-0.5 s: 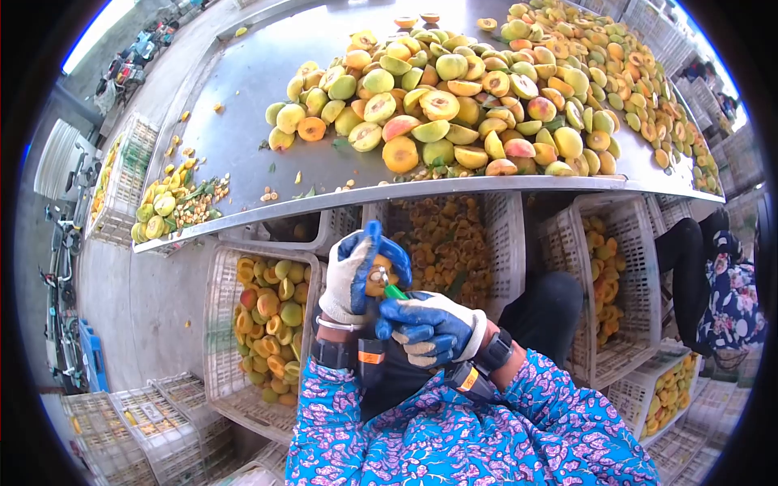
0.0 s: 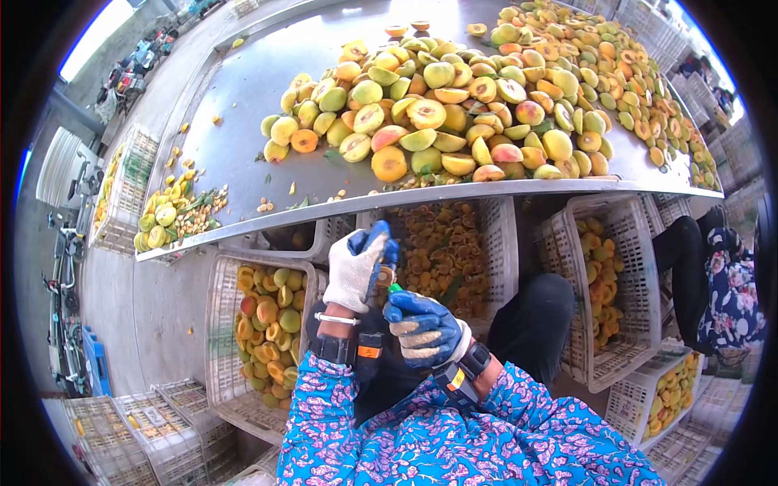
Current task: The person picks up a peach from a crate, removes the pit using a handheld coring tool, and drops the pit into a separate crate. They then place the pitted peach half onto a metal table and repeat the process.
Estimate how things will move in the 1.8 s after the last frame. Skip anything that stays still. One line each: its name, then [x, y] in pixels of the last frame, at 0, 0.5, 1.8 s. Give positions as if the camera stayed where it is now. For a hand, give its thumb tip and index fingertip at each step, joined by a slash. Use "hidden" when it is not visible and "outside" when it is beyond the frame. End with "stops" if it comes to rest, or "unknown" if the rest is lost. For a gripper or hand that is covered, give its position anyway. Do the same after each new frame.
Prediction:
green-handled coring tool: [394, 288] [442, 305] [363, 277]
yellow-green peach half: [366, 92] [366, 92] [336, 255]
left hand: [380, 225]/[384, 242] [260, 256]/[259, 255] [305, 236]/[339, 222]
right hand: [403, 296]/[397, 319] [441, 314]/[448, 312] [358, 298]/[377, 282]

